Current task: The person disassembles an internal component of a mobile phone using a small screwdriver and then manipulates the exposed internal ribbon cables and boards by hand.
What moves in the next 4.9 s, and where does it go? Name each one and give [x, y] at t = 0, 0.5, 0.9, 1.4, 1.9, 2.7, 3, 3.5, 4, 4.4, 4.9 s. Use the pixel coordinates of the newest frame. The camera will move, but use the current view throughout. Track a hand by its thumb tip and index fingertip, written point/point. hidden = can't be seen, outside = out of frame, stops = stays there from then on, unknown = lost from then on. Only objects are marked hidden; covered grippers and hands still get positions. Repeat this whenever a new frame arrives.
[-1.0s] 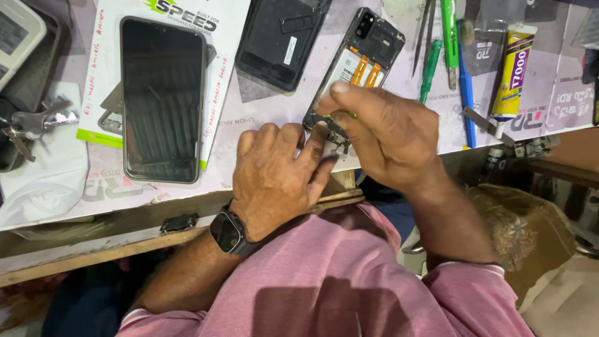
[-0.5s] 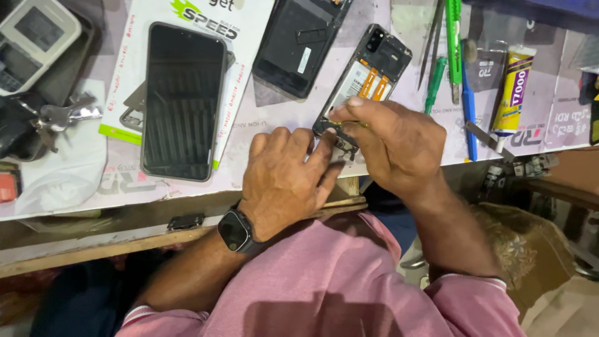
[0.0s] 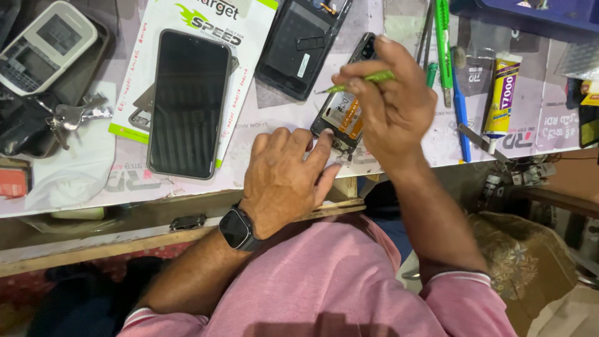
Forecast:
small yellow-green screwdriver: [360, 81] [374, 93] [358, 123] [368, 125] [367, 128] [365, 129] [362, 132] [362, 130] [351, 128] [349, 127] [337, 127]
left hand: [336, 169]/[330, 134] [314, 145]/[304, 128] [311, 139]/[303, 126] [308, 140]/[304, 135] [309, 141]/[305, 141] [312, 141]/[305, 144] [311, 140]/[304, 145] [322, 143]/[302, 124] [325, 143]/[305, 120] [326, 144]/[307, 121] [322, 143]/[309, 127]
right hand: [355, 77]/[378, 41] [370, 87]/[400, 48] [357, 117]/[385, 79] [364, 123]/[394, 87] [363, 124]/[392, 89] [362, 126]/[389, 92] [362, 129]/[388, 98] [357, 124]/[378, 104] [351, 125]/[367, 109] [347, 123]/[363, 103] [336, 129]/[344, 106]

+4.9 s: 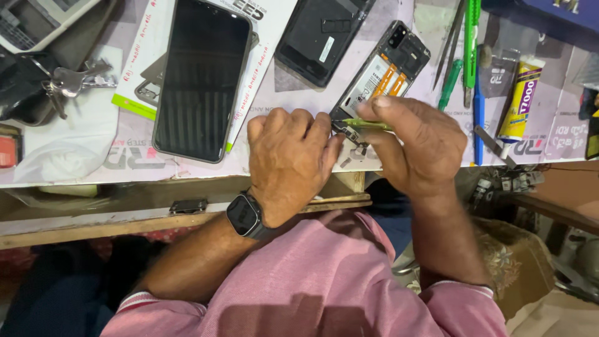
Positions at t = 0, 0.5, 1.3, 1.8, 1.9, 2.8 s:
small yellow-green screwdriver: [365, 124] [354, 126] [365, 124] [353, 129] [360, 129] [366, 126]
left hand: [340, 139]/[328, 120] [340, 139]/[329, 118] [343, 141]/[330, 117] [341, 143]/[330, 117] [342, 142]/[334, 115] [344, 142]/[336, 110]
right hand: [361, 126]/[379, 102] [368, 130]/[361, 110] [367, 122]/[376, 97] [347, 137]/[360, 114] [360, 134]/[367, 114] [353, 133]/[378, 95]

